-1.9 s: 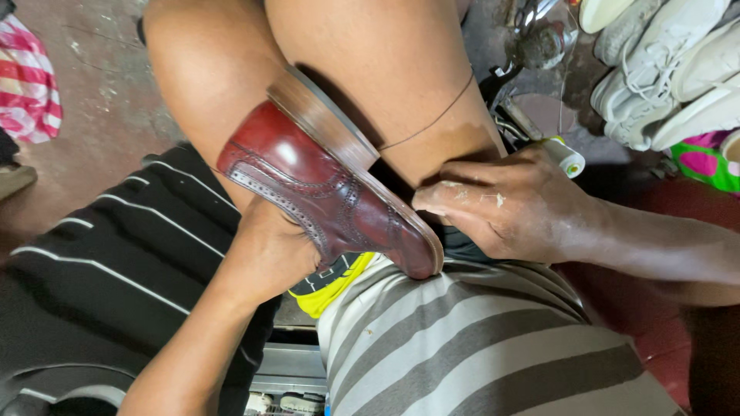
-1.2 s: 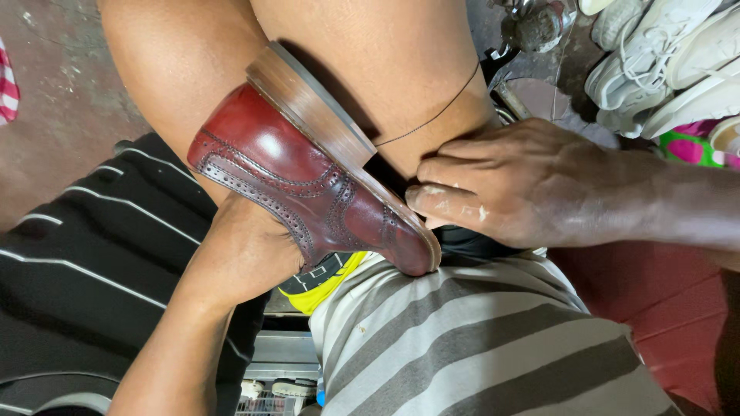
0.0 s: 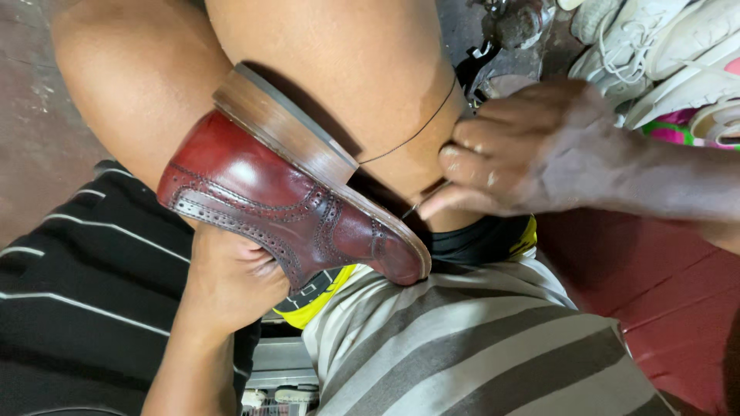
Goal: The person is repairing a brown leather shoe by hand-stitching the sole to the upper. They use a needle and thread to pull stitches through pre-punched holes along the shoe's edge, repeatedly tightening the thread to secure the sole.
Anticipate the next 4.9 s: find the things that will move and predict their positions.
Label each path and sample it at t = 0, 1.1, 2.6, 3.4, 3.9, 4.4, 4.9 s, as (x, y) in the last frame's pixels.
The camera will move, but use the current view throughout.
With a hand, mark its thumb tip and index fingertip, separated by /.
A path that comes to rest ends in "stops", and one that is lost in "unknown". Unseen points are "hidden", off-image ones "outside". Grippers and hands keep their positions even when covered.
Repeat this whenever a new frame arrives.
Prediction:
reddish-brown leather brogue shoe: (294, 187) (285, 172) (277, 188) (280, 182) (280, 188) (289, 188) (291, 180)
wooden-handled stitching awl: (437, 190) hidden (459, 231) (454, 222) (453, 220) (431, 214) (448, 212)
dark stitching thread: (421, 129) (412, 131) (418, 277) (429, 168) (409, 194) (411, 197) (450, 130)
left hand: (331, 235)/(322, 214) (376, 249)/(391, 218) (422, 273)/(421, 174) (444, 265)/(390, 140) (248, 239)/(228, 232) (27, 231)/(23, 273) (280, 241)/(273, 225)
right hand: (443, 210)/(492, 155) (434, 255)/(465, 200) (418, 259)/(410, 233) (466, 213)/(445, 171) (426, 268)/(411, 179) (383, 251)/(377, 188) (427, 259)/(403, 149)

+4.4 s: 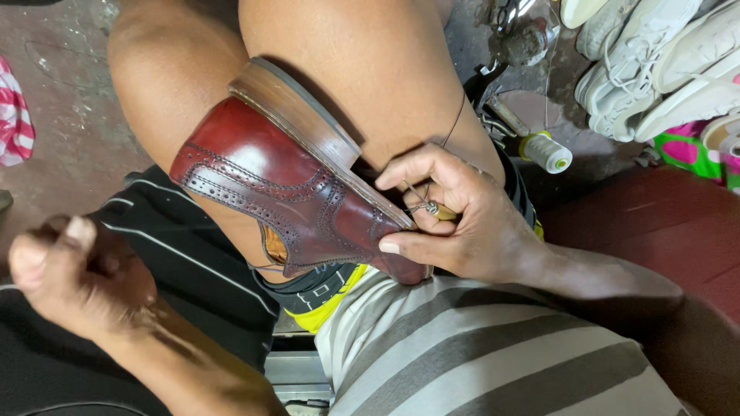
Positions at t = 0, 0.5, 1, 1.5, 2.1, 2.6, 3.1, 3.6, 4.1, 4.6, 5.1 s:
reddish-brown leather brogue shoe: (303, 183) (306, 176) (303, 177) (302, 180) (307, 199) (306, 186) (288, 197) (225, 257) (200, 230) (206, 207) (224, 245)
wooden-handled stitching awl: (437, 209) (454, 207) (426, 203) (526, 159) (455, 155) (483, 120) (527, 152) hidden hidden hidden hidden
dark stitching thread: (419, 196) (456, 131) (452, 133) (460, 178) (467, 119) (415, 161) (406, 160) (161, 237) stops
left hand: (68, 219)/(61, 258) (293, 233)/(287, 217) (283, 232)/(257, 262) (305, 245)/(295, 235) (292, 255)/(285, 266) (291, 252)/(294, 219) (319, 246)/(305, 235) (164, 316)/(159, 205) (130, 267)/(139, 165) (143, 244)/(157, 160) (152, 291)/(147, 168)
right hand: (391, 244)/(386, 184) (433, 252)/(411, 148) (430, 241)/(417, 191) (531, 134)/(514, 162) (417, 174)/(454, 199) (455, 145)/(471, 178) (525, 107)/(486, 101) (492, 126)/(497, 120) (506, 126)/(514, 125) (505, 125)/(513, 127) (499, 118)/(505, 123)

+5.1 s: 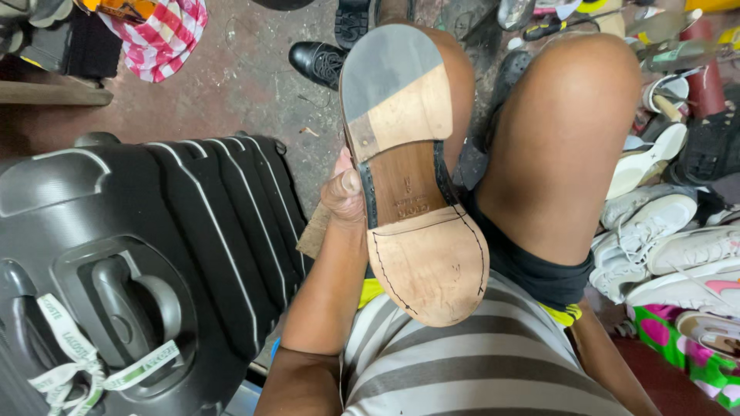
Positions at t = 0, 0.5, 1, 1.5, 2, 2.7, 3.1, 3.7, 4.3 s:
reddish-brown leather brogue shoe: (407, 179) (456, 183) (466, 191) (472, 181) (478, 175) (474, 167) (480, 163) (487, 173) (495, 164)
wooden-handled stitching awl: hidden hidden (495, 264) (500, 256) (502, 242) (519, 223) hidden hidden (582, 198)
dark stitching thread: (422, 141) (422, 141) (422, 141) (422, 141) (422, 141) (422, 141) (422, 141) (439, 196) hidden
left hand: (354, 176)/(384, 105) (432, 211)/(444, 167) (444, 233)/(455, 201) (465, 234)/(470, 208) (497, 262)/(494, 211) (504, 256)/(493, 211) (502, 242)/(495, 208) (428, 157)/(423, 175) (460, 192)/(463, 181)
right hand: (543, 231)/(544, 237) (619, 244)/(619, 230) (528, 273)/(508, 253) (556, 280)/(521, 253) (544, 264)/(515, 234) (528, 257)/(516, 231) (536, 258)/(516, 228) (543, 224)/(537, 214) (551, 213)/(547, 204)

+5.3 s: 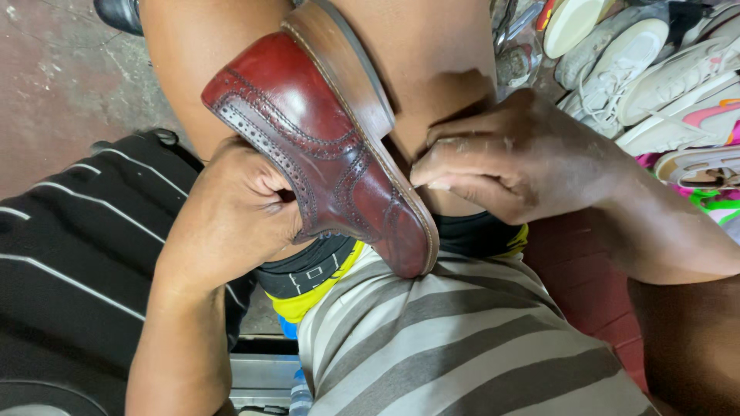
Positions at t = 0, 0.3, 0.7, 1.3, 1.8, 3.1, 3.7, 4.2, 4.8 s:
reddish-brown leather brogue shoe: (328, 143) (321, 148) (327, 148) (319, 137) (327, 146) (336, 103) (311, 138) (336, 108) (346, 99)
wooden-handled stitching awl: hidden hidden hidden hidden hidden hidden (461, 187) (443, 208) (495, 188)
dark stitching thread: hidden hidden hidden hidden hidden (463, 150) (387, 195) (440, 218) (470, 119)
left hand: (335, 196)/(344, 185) (348, 210)/(356, 184) (353, 210)/(356, 180) (347, 206)/(351, 174) (344, 205)/(351, 173) (440, 191)/(464, 152) (337, 218)/(337, 182) (460, 256)/(460, 113) (485, 238)/(444, 61)
right hand: (438, 181)/(421, 176) (440, 199)/(416, 179) (432, 204)/(415, 179) (453, 187)/(424, 173) (465, 189)/(434, 171) (466, 215)/(478, 157) (444, 221)/(445, 218) (438, 223)/(430, 197) (513, 170)/(503, 132)

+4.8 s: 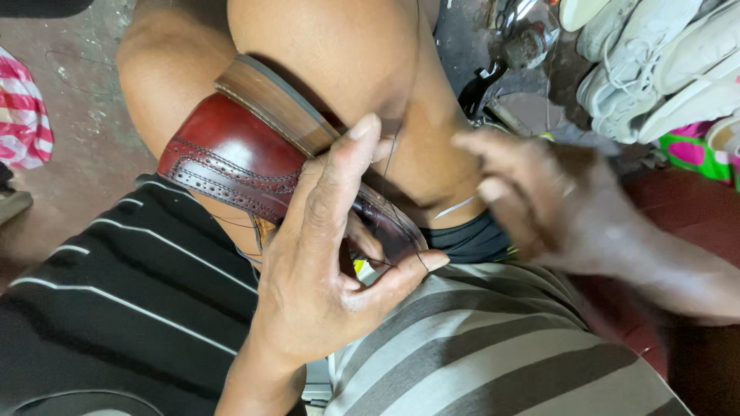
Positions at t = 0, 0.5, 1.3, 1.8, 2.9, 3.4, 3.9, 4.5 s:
reddish-brown leather brogue shoe: (277, 164) (291, 184) (300, 180) (297, 181) (310, 179) (297, 172) (278, 172) (283, 169)
wooden-handled stitching awl: (472, 201) (474, 187) (441, 190) (399, 196) (451, 92) hidden hidden (466, 145)
dark stitching thread: (388, 168) (390, 173) (406, 116) (426, 112) (427, 80) (391, 26) (385, 47) (406, 79)
left hand: (441, 265)/(355, 119) (253, 237)/(231, 225) (291, 235)/(276, 231) (276, 229)/(248, 271) (288, 245)/(293, 231) (341, 194)/(323, 199) (332, 221)/(304, 193) (343, 208)/(319, 197)
right hand: (489, 181)/(472, 145) (455, 220)/(439, 141) (406, 238)/(393, 143) (411, 240)/(392, 179) (415, 126)/(425, 154) (345, 85)/(375, 119) (375, 79)/(393, 109) (464, 100)/(446, 134)

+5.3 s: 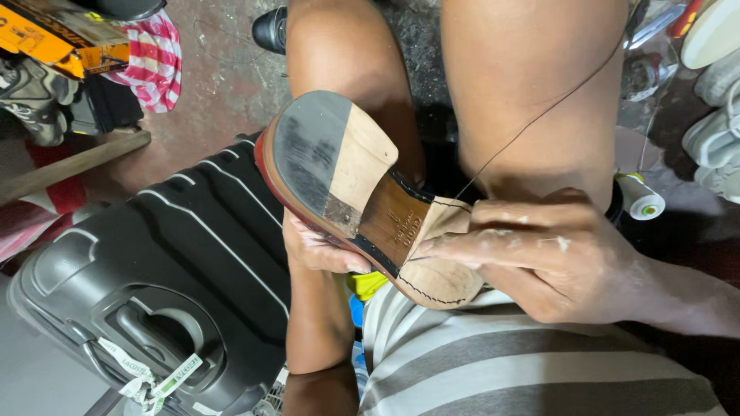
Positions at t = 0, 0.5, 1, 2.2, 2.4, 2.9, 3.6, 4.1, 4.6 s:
reddish-brown leather brogue shoe: (368, 199) (370, 197) (373, 168) (381, 148) (380, 140) (384, 145) (383, 146) (376, 145) (385, 141)
wooden-handled stitching awl: (416, 257) (408, 261) (437, 235) (438, 184) (448, 176) (459, 194) (475, 192) (466, 204) (478, 204)
left hand: (365, 261)/(337, 162) (372, 268)/(354, 186) (397, 250)/(391, 194) (431, 231)/(407, 183) (433, 227)/(403, 186) (420, 222)/(408, 192) (415, 219)/(396, 180) (425, 217)/(394, 185) (435, 214)/(409, 189)
right hand: (482, 263)/(461, 249) (468, 269)/(423, 247) (501, 255)/(454, 226) (463, 219)/(440, 191) (473, 214)/(445, 190) (493, 210)/(465, 184) (482, 218)/(497, 180) (473, 223)/(501, 189) (485, 229)/(500, 182)

